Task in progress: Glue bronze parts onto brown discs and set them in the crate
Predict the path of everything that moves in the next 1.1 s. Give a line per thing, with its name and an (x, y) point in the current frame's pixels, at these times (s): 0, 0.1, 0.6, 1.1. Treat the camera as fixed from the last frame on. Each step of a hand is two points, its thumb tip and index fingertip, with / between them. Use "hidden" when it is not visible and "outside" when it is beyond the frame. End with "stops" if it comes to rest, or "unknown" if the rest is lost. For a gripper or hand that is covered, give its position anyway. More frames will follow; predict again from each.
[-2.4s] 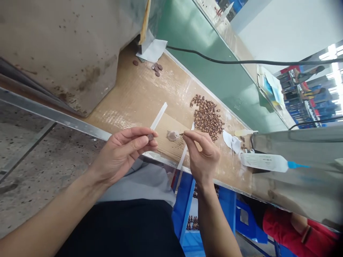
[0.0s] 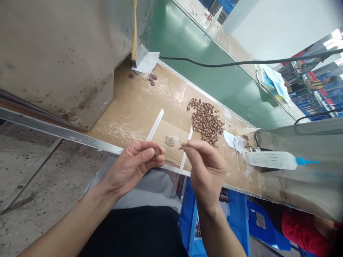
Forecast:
brown oval disc: (157, 151) (160, 153) (164, 155) (163, 155)
small bronze part: (182, 148) (176, 150) (171, 152) (169, 153)
left hand: (156, 151)/(158, 148) (159, 152)/(160, 150) (165, 154)/(162, 151) (165, 154)/(162, 151)
right hand: (189, 148)/(189, 145) (182, 152)/(181, 148) (176, 154)/(176, 151) (175, 155)/(174, 152)

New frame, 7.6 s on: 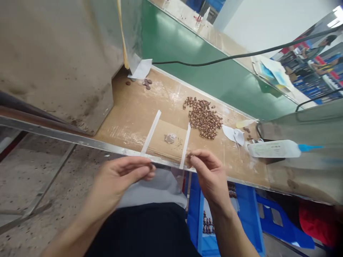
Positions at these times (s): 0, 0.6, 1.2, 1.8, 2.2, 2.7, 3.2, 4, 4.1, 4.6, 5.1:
brown oval disc: hidden (161, 169) (160, 167) (146, 140) (146, 140) (145, 141) (145, 141) (146, 141) (146, 141) (151, 147) (159, 152)
small bronze part: (189, 157) (165, 167) (196, 141) (170, 137) (168, 137) (167, 137) (168, 137) (167, 134) (168, 133) (176, 138) (167, 148)
right hand: (192, 157)/(192, 154) (167, 166)/(165, 165) (201, 143)/(197, 141) (177, 137)/(170, 137) (175, 138)/(168, 138) (175, 138)/(168, 138) (175, 136)/(169, 137) (174, 134)/(168, 134) (174, 133)/(169, 134) (182, 140)/(180, 137) (171, 150)/(171, 147)

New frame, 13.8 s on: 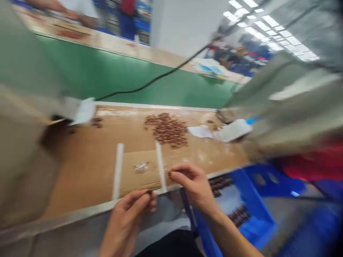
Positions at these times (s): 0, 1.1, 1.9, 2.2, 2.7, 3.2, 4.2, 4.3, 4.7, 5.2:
brown oval disc: hidden (122, 193) (107, 189) (106, 189) (108, 189) (107, 189) (117, 198) stops
small bronze part: (170, 173) (166, 160) (130, 173) (130, 173) (128, 171) (125, 172) (124, 189) (123, 190) (123, 191) (122, 192)
right hand: (166, 174)/(167, 171) (171, 159)/(167, 159) (137, 169)/(130, 174) (137, 170)/(130, 174) (136, 167)/(129, 172) (133, 169)/(126, 172) (132, 186)/(126, 186) (131, 188)/(125, 188) (128, 189)/(125, 188) (128, 191)/(124, 191)

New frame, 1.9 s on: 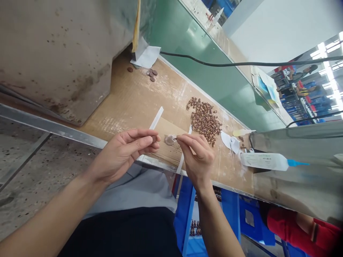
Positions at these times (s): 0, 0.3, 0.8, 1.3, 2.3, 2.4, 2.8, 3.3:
brown oval disc: (154, 139) (154, 140) (155, 140) (155, 140) (166, 153) (168, 154) (171, 155) (172, 156)
small bronze part: (175, 138) (174, 139) (176, 136) (171, 135) (184, 151) (182, 151) (181, 152) (179, 153)
left hand: (154, 139)/(157, 134) (154, 139)/(157, 135) (154, 139)/(157, 135) (155, 140)/(158, 135) (166, 152)/(163, 150) (168, 153)/(165, 152) (173, 154)/(168, 152) (173, 154)/(169, 152)
right hand: (183, 140)/(176, 140) (182, 140)/(175, 140) (184, 138)/(177, 137) (179, 137)/(173, 136) (189, 152)/(190, 150) (187, 154)/(188, 152) (185, 154)/(184, 151) (183, 154)/(183, 152)

